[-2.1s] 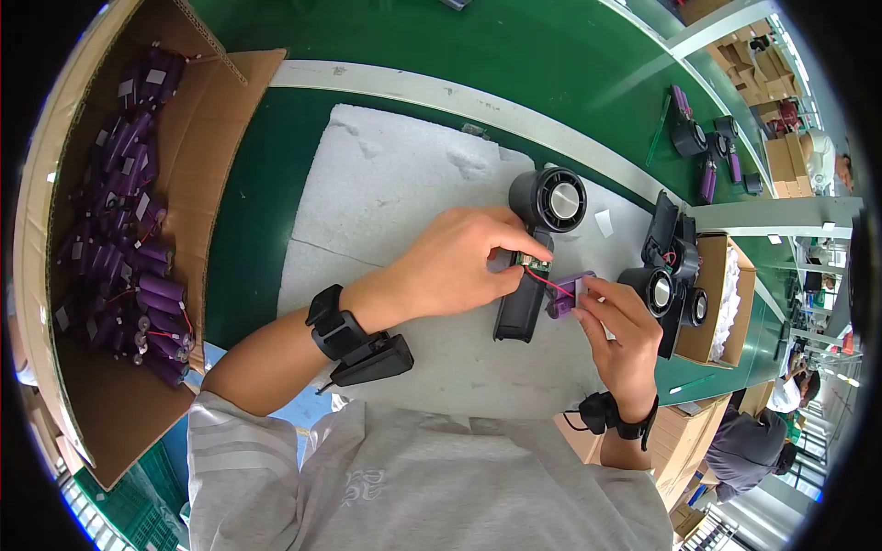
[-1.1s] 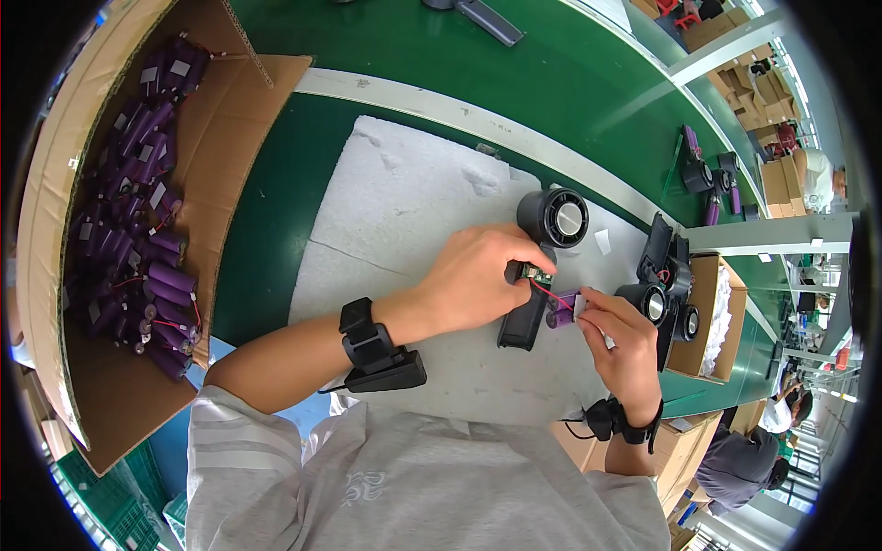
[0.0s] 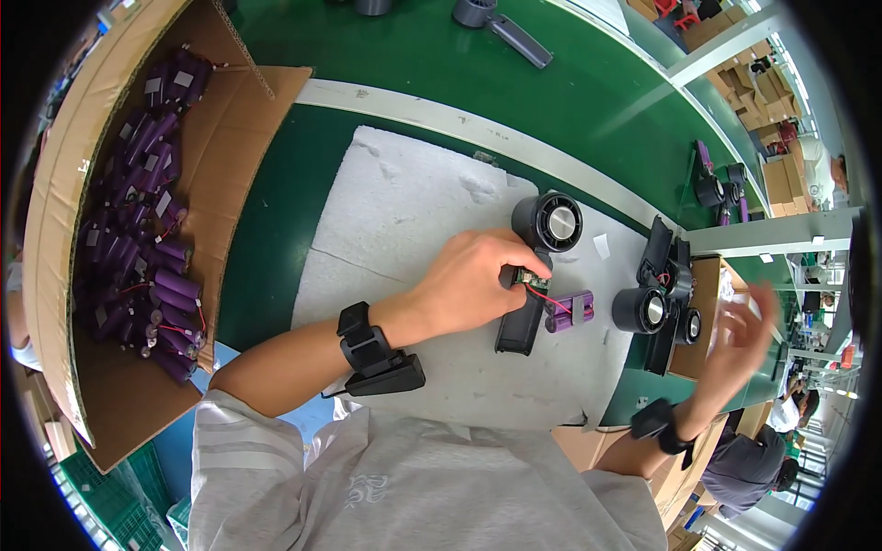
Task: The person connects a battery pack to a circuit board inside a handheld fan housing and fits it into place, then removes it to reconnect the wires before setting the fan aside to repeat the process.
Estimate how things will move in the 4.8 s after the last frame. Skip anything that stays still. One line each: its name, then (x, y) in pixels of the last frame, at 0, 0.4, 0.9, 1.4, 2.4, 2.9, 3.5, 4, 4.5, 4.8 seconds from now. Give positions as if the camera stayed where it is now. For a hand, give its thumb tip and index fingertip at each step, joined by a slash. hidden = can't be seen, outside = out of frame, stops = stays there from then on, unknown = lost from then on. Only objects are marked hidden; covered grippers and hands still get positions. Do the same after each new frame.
black handheld fan housing: (536, 263) (529, 257) (521, 260) (522, 266) (522, 273) (529, 268) (560, 55) stops
purple battery pack: (569, 311) (558, 337) (565, 335) (520, 335) (516, 320) (514, 318) (586, 80) stops
black handheld fan housing: hidden hidden hidden hidden hidden hidden outside outside outside (557, 77)
left hand: (519, 291)/(541, 276) (508, 281)/(536, 266) (512, 285)/(533, 267) (507, 286)/(534, 268) (512, 294)/(534, 269) (506, 306)/(535, 267) (478, 197)/(477, 148) (431, 41)/(432, 8) (471, 25)/outside (508, 2)/(523, 36)
right hand: (711, 303)/(738, 284) (548, 355)/(544, 297) (556, 388)/(547, 294) (522, 369)/(525, 299) (512, 353)/(530, 319) (510, 351)/(522, 288) (577, 220)/(602, 173) (532, 285)/(536, 265) (521, 282)/(521, 273) (581, 258)/(635, 228)

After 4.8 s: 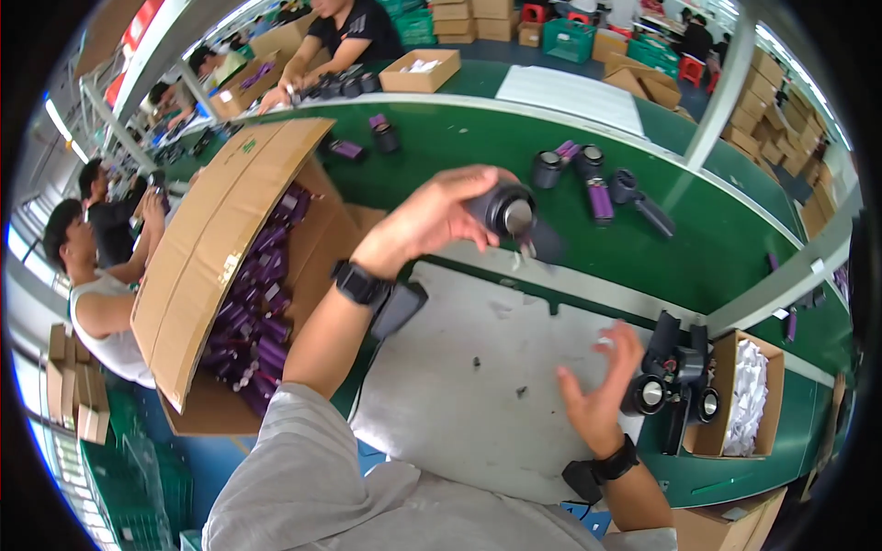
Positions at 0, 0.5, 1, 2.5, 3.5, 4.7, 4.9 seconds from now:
black handheld fan housing: (521, 223) (537, 380) (536, 373) (549, 357) stops
left hand: (490, 168)/(515, 186) (415, 295)/(411, 273) (278, 290)/(278, 282) (526, 397)/(536, 380) (520, 395)/(530, 388) (524, 393)/(538, 374) (524, 391)/(538, 372)
right hand: (583, 356)/(618, 323) (554, 387)/(563, 351) (550, 391)/(563, 354) (543, 392)/(557, 395) (537, 399)/(548, 388) (543, 394)/(546, 386) (543, 395)/(545, 388)

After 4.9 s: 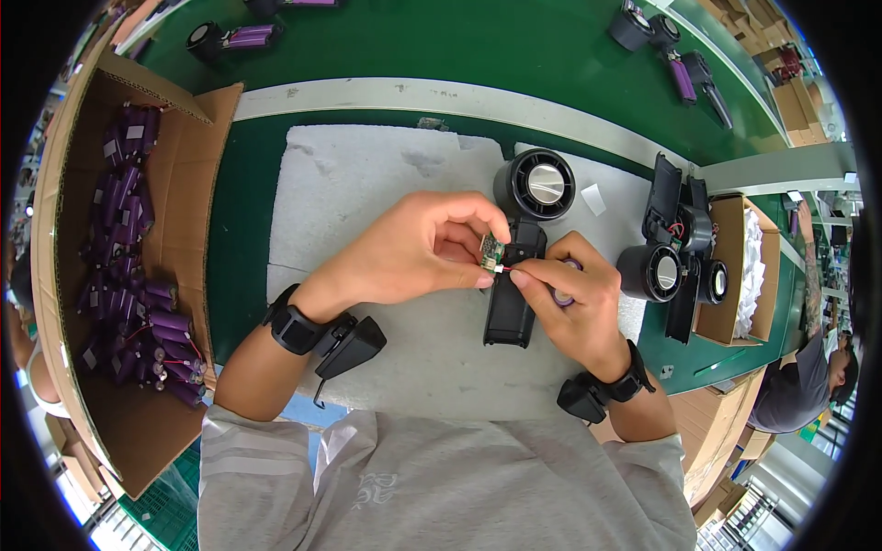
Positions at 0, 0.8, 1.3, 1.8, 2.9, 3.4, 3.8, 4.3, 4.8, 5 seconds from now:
black handheld fan housing: (524, 236) (525, 233) (525, 235) (525, 236) (519, 234) (522, 237) (523, 238) (527, 238) (497, 211) (498, 210)
purple battery pack: (566, 285) (564, 279) (560, 279) (560, 279) (571, 266) (563, 282) (565, 280) (572, 271) (554, 272) (548, 258)
left hand: (492, 282)/(508, 250) (492, 262)/(528, 237) (492, 261)/(515, 241) (496, 257)/(516, 245) (488, 262)/(498, 232) (496, 260)/(516, 231) (495, 258)/(515, 235) (494, 255)/(531, 250) (471, 233)/(506, 219) (471, 239)/(509, 221)
right hand: (517, 277)/(518, 267) (527, 263)/(539, 226) (518, 263)/(530, 226) (519, 268)/(525, 229) (531, 252)/(541, 238) (525, 266)/(534, 247) (526, 260)/(538, 242) (527, 265)/(544, 249) (538, 299)/(534, 229) (557, 268)/(558, 228)

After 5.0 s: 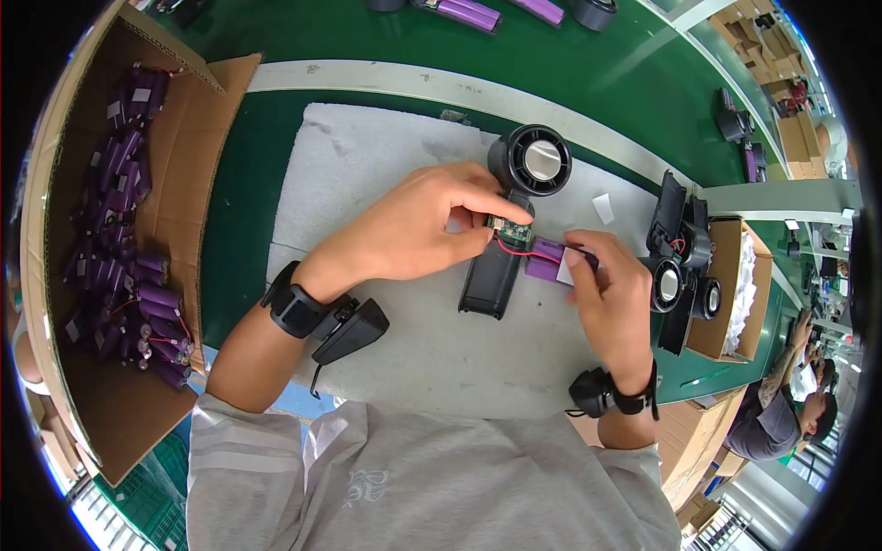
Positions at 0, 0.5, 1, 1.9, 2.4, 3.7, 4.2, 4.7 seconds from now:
black handheld fan housing: (514, 209) (510, 213) (517, 209) (529, 205) (533, 203) (509, 201) (513, 206) (515, 207)
purple battery pack: (554, 262) (547, 265) (554, 264) (560, 259) (564, 256) (547, 315) (514, 301) (510, 283)
right hand: (562, 272)/(567, 233) (561, 285)/(567, 277) (570, 283)/(572, 274) (573, 283)/(578, 280) (583, 274)/(584, 266) (552, 380)/(522, 264) (517, 342)/(513, 259) (513, 322)/(515, 281)

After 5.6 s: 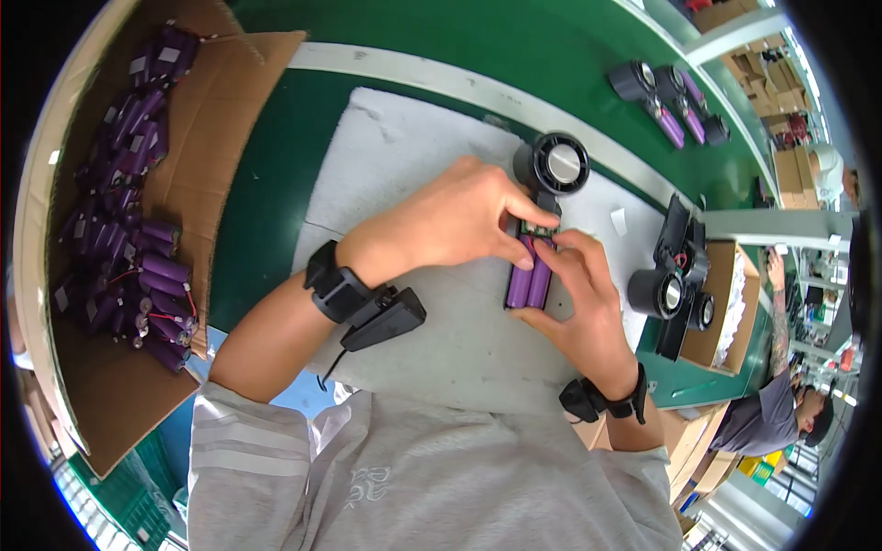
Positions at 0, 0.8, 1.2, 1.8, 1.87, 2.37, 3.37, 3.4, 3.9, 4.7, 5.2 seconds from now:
black handheld fan housing: (543, 208) (591, 13) (591, 13) (591, 13) (591, 13) (591, 13) hidden hidden hidden hidden hidden
purple battery pack: (529, 275) (598, 39) (598, 39) (598, 39) (598, 39) (598, 39) (598, 39) (598, 39) (598, 39) hidden hidden
black handheld fan housing: (666, 267) (664, 265) (664, 270) (605, 261) (606, 264) (610, 262) (561, 241) stops
purple battery pack: hidden hidden (185, 272) (405, 223) (521, 265) (543, 187) (601, 301) (594, 301) (579, 297) (568, 304) (594, 293)
left hand: (518, 259)/(548, 222) (432, 107)/(424, 71) (209, 281)/(181, 249) (365, 288)/(355, 259) (476, 282)/(474, 244) (549, 155)/(550, 156) (506, 255)/(535, 234) (505, 256)/(534, 236) (527, 270)/(545, 254) (522, 273)/(540, 268) (530, 278)/(540, 266)
right hand: (522, 318)/(535, 250) (656, 287)/(675, 242) (645, 309)/(664, 258) (619, 331)/(621, 263) (631, 308)/(627, 248) (594, 275)/(599, 251) (565, 282)/(599, 281) (558, 284)/(592, 285) (543, 283)/(571, 284) (538, 287)/(555, 277) (558, 274)/(570, 258)

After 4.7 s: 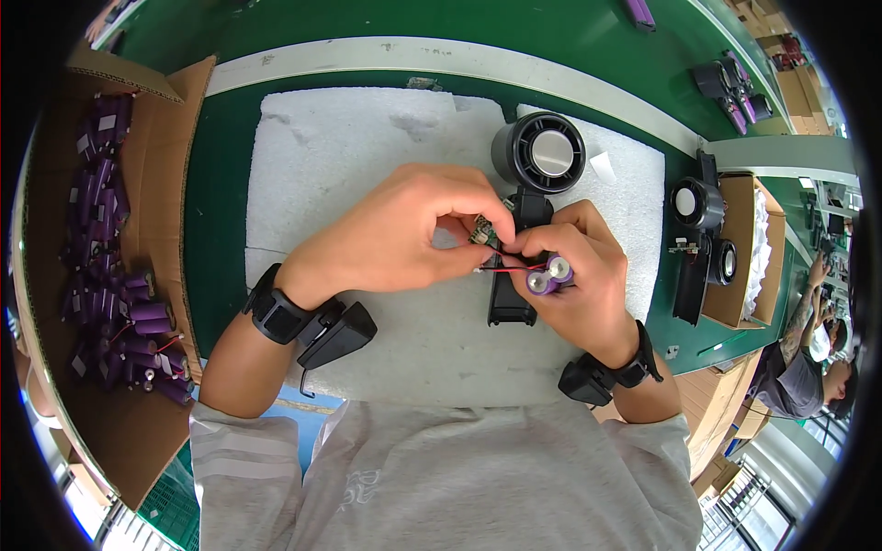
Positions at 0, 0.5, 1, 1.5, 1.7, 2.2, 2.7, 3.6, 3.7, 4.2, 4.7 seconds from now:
purple battery pack: (551, 275) (579, 261) (573, 257) (568, 255) (568, 254) (565, 261) (563, 263) (583, 254) (573, 256) stops
left hand: (483, 251)/(502, 243) (493, 256)/(504, 239) (494, 250)/(502, 239) (485, 254)/(503, 236) (489, 253)/(519, 218) (485, 249)/(513, 209) (489, 248)/(518, 221) (492, 239)/(539, 212) (498, 239)/(538, 207) (504, 233)/(525, 212) (501, 233)/(521, 213)
right hand: (515, 258)/(529, 248) (533, 243)/(541, 223) (521, 250)/(520, 235) (514, 252)/(513, 237) (519, 250)/(516, 236) (516, 254)/(517, 241) (518, 253)/(520, 240) (536, 239)/(553, 206) (530, 238)/(547, 203) (528, 236)/(542, 194) (528, 236)/(538, 195)

